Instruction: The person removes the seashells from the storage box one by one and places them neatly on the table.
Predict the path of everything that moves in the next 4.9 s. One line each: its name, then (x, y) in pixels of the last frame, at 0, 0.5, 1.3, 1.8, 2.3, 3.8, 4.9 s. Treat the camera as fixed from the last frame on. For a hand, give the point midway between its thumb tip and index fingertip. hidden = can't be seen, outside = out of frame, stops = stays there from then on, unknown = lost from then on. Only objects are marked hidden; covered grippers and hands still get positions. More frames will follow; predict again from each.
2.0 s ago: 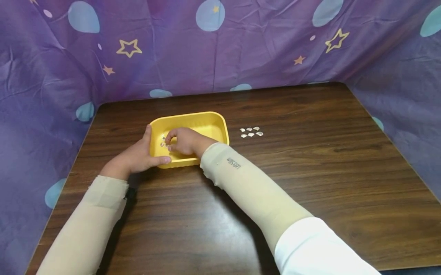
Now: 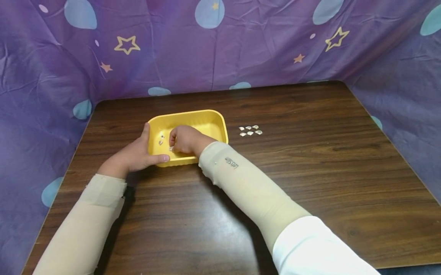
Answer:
small white seashell: (172, 149) (172, 149) (173, 148) (167, 141) (186, 122) (244, 140) (245, 139)
right hand: (180, 148) (179, 149) (180, 149) (176, 142) (194, 123) (250, 141) (249, 134)

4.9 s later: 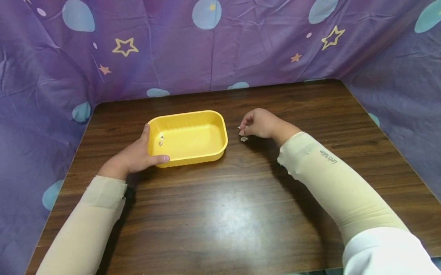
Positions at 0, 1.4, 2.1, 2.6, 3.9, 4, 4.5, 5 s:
small white seashell: (161, 143) (161, 143) (161, 143) (160, 143) (168, 149) (168, 148) (168, 149) (164, 140)
right hand: (247, 134) (169, 137) (169, 144) (169, 146) (179, 149) (179, 149) (178, 149) (172, 140)

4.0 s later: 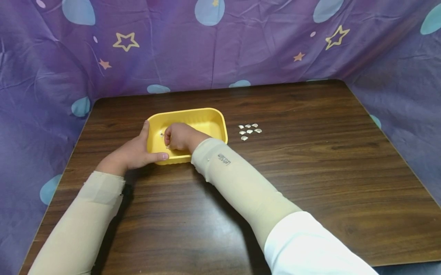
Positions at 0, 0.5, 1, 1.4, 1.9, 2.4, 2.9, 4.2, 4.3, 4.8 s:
small white seashell: (167, 146) (168, 146) (163, 137) (176, 121) (215, 115) (249, 125) (253, 135) stops
right hand: (178, 147) (177, 147) (171, 138) (183, 122) (222, 117) (255, 125) (259, 135) (246, 125) (239, 123) (198, 123)

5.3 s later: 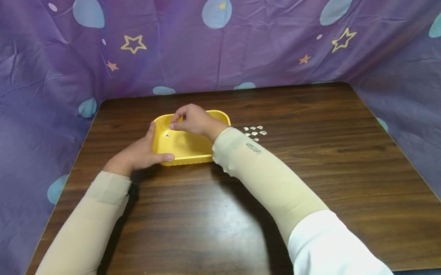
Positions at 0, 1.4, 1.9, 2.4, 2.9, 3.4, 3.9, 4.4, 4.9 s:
small white seashell with a dark spot: (167, 134) (168, 135) (170, 139) (174, 140) (175, 142) stops
right hand: (179, 127) (175, 138) (179, 140) (182, 141) stops

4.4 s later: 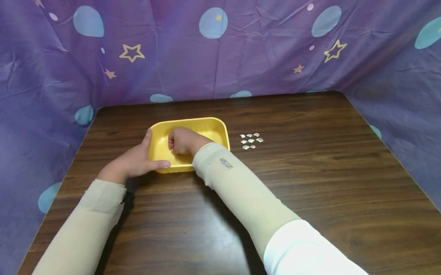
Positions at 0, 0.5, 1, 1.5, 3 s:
small white seashell with a dark spot: (172, 151) (172, 150) (166, 142) (175, 128) (259, 141)
right hand: (181, 150) (180, 150) (175, 143) (182, 130) (264, 140)

